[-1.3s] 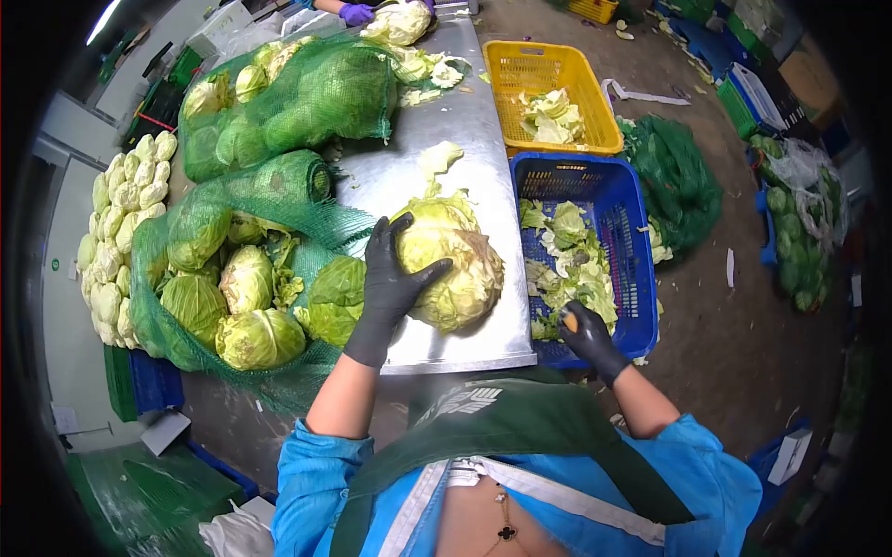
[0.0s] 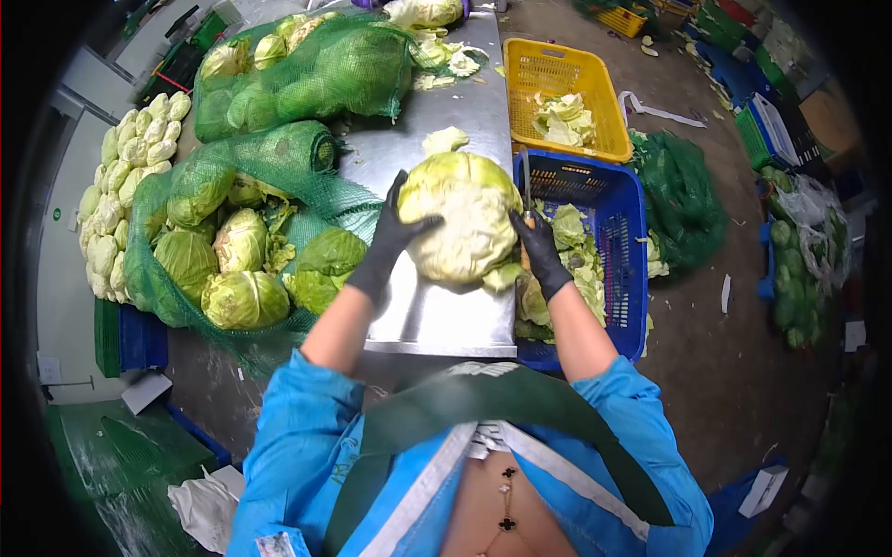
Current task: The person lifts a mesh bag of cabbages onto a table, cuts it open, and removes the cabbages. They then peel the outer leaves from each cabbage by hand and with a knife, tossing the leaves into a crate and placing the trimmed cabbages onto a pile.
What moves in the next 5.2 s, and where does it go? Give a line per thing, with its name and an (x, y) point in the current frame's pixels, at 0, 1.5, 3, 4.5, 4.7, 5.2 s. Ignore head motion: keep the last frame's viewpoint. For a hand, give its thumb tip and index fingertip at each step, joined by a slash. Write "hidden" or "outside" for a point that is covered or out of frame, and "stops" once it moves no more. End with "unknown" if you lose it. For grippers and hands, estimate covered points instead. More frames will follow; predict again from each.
large pale cabbage: (459, 219) (463, 236) (495, 234) (497, 226) (497, 226) (501, 220)
curved knife with wooden handle: (527, 202) (593, 237) hidden hidden hidden hidden
left hand: (441, 220)/(404, 174) (450, 242)/(402, 208) (486, 254)/(452, 192) (510, 245)/(472, 174) (497, 243)/(465, 173) (493, 236)/(452, 180)
right hand: (511, 220)/(512, 213) (583, 237)/(592, 228) (532, 224)/(553, 205) (536, 209)/(562, 189) (533, 192)/(549, 188) (549, 216)/(560, 193)

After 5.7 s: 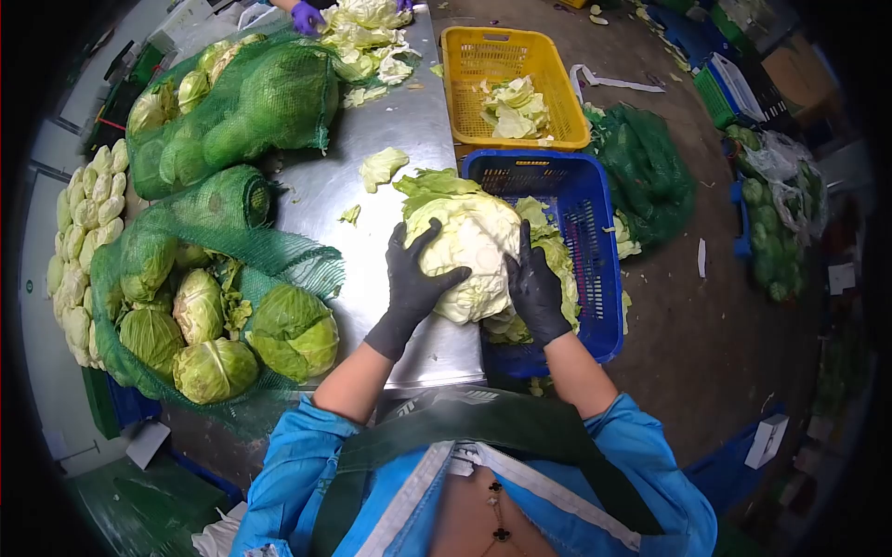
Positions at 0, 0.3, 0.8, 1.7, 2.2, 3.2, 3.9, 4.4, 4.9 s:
curved knife with wooden handle: hidden (515, 202) (494, 239) (499, 243) hidden hidden (526, 215) (467, 249) (502, 230)
green outer cabbage leaf: (432, 188) (432, 188) (432, 188) (432, 188) (459, 183) hidden hidden hidden hidden
left hand: (464, 274)/(434, 227) (451, 271)/(419, 229) (486, 274)/(450, 202) (479, 277)/(452, 207) (449, 296)/(431, 217) (465, 283)/(431, 219) (447, 288)/(392, 223) (470, 280)/(417, 214) (463, 295)/(413, 227)
right hand: (510, 258)/(531, 225) (519, 232)/(538, 202) (508, 261)/(525, 228) (511, 264)/(533, 233) (506, 243)/(523, 238) (496, 233)/(507, 232) (514, 242)/(521, 235) (483, 278)/(506, 241) (474, 228)/(503, 208)

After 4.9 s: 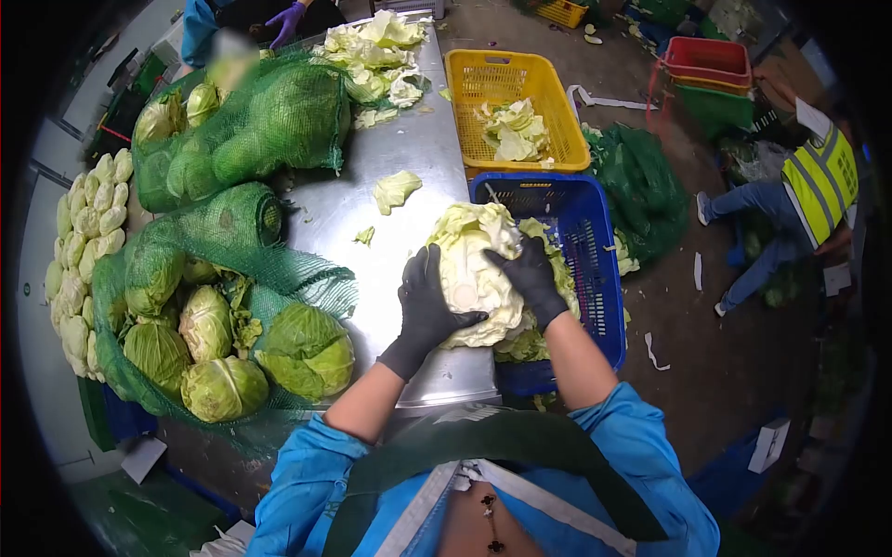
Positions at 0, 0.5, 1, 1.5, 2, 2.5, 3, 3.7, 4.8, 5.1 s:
large pale cabbage: (474, 276) (471, 288) (475, 274) (479, 314) (507, 329) (496, 307) (491, 305) (461, 282) (463, 300) (473, 306)
curved knife with wooden handle: (515, 251) (540, 235) (529, 271) (529, 294) (855, 379) hidden hidden (524, 242) (492, 282) (515, 232)
left hand: (480, 314)/(433, 249) (446, 323)/(391, 295) (450, 330)/(427, 240) (471, 333)/(464, 274) (472, 355)/(508, 304) (459, 337)/(483, 276) (468, 331)/(483, 282) (440, 294)/(420, 231) (468, 308)/(435, 277) (468, 316)/(426, 279)
right hand: (489, 249)/(516, 230) (534, 229)/(523, 228) (518, 294)/(517, 259) (508, 305)/(511, 274) unknown

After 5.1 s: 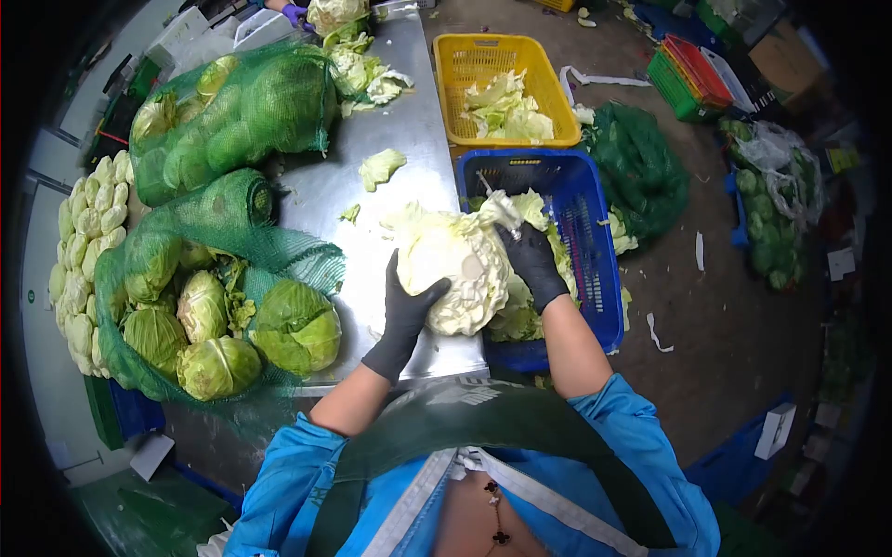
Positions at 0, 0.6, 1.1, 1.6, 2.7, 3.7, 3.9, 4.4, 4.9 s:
large pale cabbage: (452, 272) (427, 276) (440, 273) (435, 284) (421, 307) (412, 287) (412, 293) (412, 301) (394, 331)
curved knife with wooden handle: (495, 199) hidden hidden hidden hidden (461, 258) (469, 256) (471, 273) (486, 206)
left hand: (446, 281)/(406, 248) (409, 283)/(409, 219) (462, 294)/(435, 225) (455, 298)/(496, 251) (418, 326)/(454, 249) (392, 286)/(386, 248) (392, 262)/(393, 246) (417, 332)/(372, 263) (379, 340)/(348, 314)
right hand: (498, 230)/(510, 221) (458, 282)/(462, 222) (481, 258)/(491, 234) (704, 277)/(703, 273) unknown

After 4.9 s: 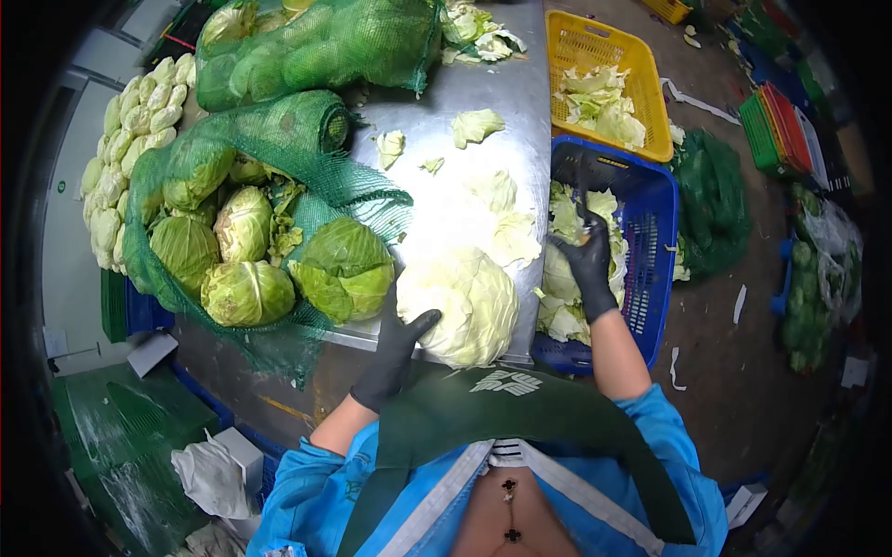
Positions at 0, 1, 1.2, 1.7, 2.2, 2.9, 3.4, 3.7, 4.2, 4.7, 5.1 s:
large pale cabbage: (457, 306) (504, 313) (458, 286) (494, 318) (511, 273) hidden hidden hidden (121, 304) (82, 278) (65, 189)
curved knife with wooden handle: (581, 202) (598, 314) (581, 270) (515, 208) (584, 280) (602, 288) (567, 221) hidden hidden hidden hidden
left hand: (441, 314)/(410, 274) (488, 362)/(488, 288) (438, 321)/(416, 252) (454, 358)/(439, 270) (439, 302)/(441, 247) unknown
right hand: (544, 243)/(566, 216) (572, 335)/(575, 312) (578, 304)/(589, 273) (550, 247)/(553, 227) (571, 326)/(612, 253) (595, 335)/(626, 287) (540, 271)/(564, 244) (428, 288)/(427, 256) (293, 200)/(298, 191) (154, 214)/(167, 201) (148, 195)/(157, 177)

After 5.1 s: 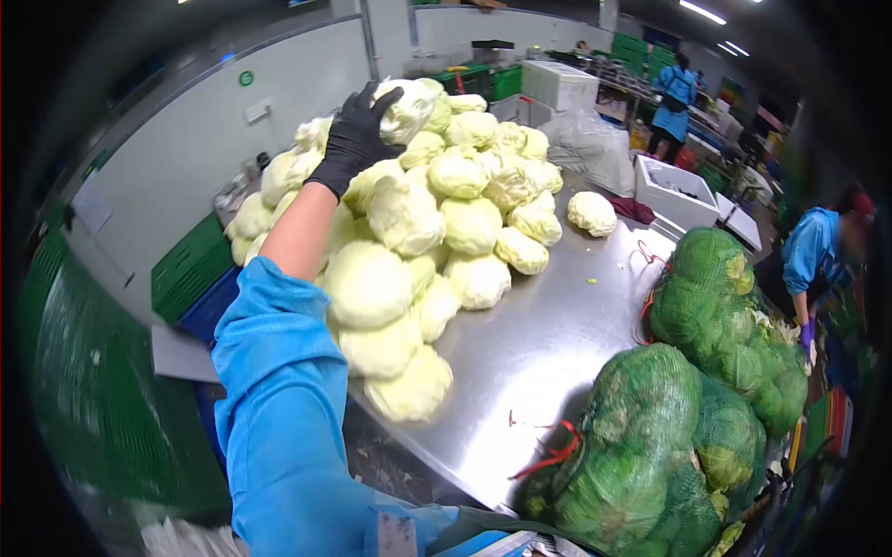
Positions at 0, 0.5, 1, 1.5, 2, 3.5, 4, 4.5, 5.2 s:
large pale cabbage: (403, 110) (387, 127) hidden hidden hidden hidden hidden hidden hidden
curved knife with wooden handle: hidden hidden outside outside outside (765, 549) (760, 549) (764, 536) (770, 516)
green leafy cabbage: (729, 546) (729, 546) (729, 546) (729, 546) (761, 542) (769, 541) (770, 540) (766, 542) (750, 542)
left hand: (400, 144)/(401, 89) (408, 156)/(408, 131) (666, 372)/(693, 361) (743, 546)/(741, 528) (764, 544)/(775, 520) (771, 543)/(785, 517) (772, 543)/(784, 517) (769, 544)/(780, 519) (752, 549)/(757, 524)
right hand: (778, 488)/(783, 476) (757, 492)/(759, 488) outside outside unknown

